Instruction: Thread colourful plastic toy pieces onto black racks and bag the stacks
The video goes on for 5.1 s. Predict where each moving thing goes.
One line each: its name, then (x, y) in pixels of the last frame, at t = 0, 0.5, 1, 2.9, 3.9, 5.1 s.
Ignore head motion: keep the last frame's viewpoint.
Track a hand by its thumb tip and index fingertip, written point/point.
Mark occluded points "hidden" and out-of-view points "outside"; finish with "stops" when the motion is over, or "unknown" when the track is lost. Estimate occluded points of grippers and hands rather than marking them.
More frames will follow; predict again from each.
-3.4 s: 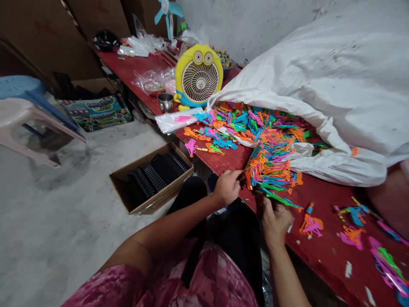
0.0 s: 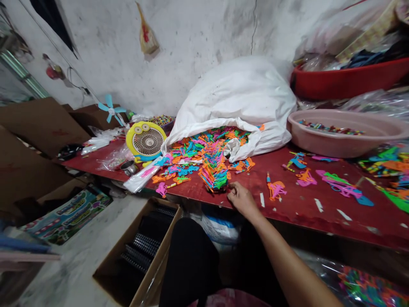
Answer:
right hand: (231, 194)/(228, 188) (232, 193)/(227, 183) (228, 177)/(224, 172) (239, 186)/(241, 174) (239, 175)/(237, 177) (236, 179)/(234, 181)

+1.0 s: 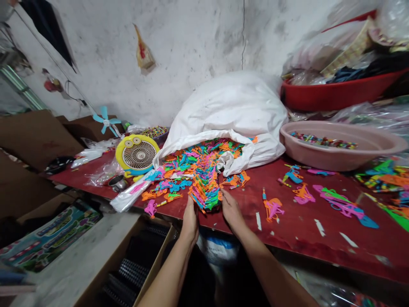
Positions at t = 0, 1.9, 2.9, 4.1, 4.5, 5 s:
left hand: (192, 193)/(197, 187) (183, 182)/(186, 179) (190, 203)/(181, 193) (189, 199)/(183, 194) (189, 199)/(180, 189) (188, 200)/(181, 190)
right hand: (221, 195)/(217, 188) (232, 205)/(234, 191) (232, 192)/(230, 194) (230, 196)/(228, 198) (231, 183)/(230, 182) (226, 182)/(226, 183)

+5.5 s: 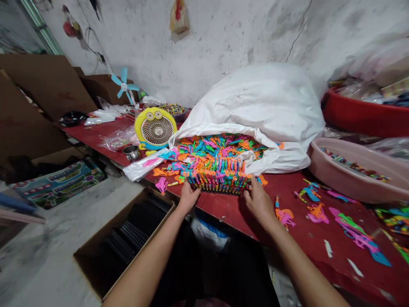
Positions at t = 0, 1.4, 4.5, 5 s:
left hand: (201, 188)/(194, 175) (213, 177)/(215, 171) unknown
right hand: (247, 190)/(247, 174) (231, 180)/(228, 170) unknown

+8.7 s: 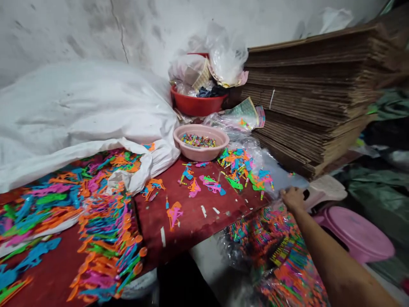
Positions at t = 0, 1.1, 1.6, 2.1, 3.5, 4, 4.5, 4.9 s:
black rack loaded with colourful toy pieces: (110, 243) (110, 243) (110, 243) (110, 243) (108, 236) (93, 245) stops
clear plastic bag: hidden (191, 186) hidden hidden (166, 295) (157, 268) (148, 280) (147, 282)
right hand: (283, 189)/(286, 188) (197, 153)/(199, 159) unknown

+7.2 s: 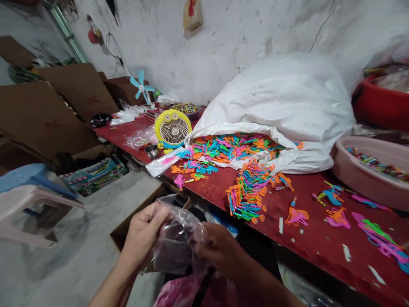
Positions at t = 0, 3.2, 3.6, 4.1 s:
clear plastic bag: (177, 239) (155, 199) (155, 215) (174, 220)
left hand: (167, 207)/(165, 222) (152, 193)/(160, 199) (141, 197)/(145, 209) (171, 197)/(171, 196)
right hand: (193, 247)/(200, 250) (153, 201)/(158, 198) (168, 188)/(180, 196) (162, 191)/(169, 201)

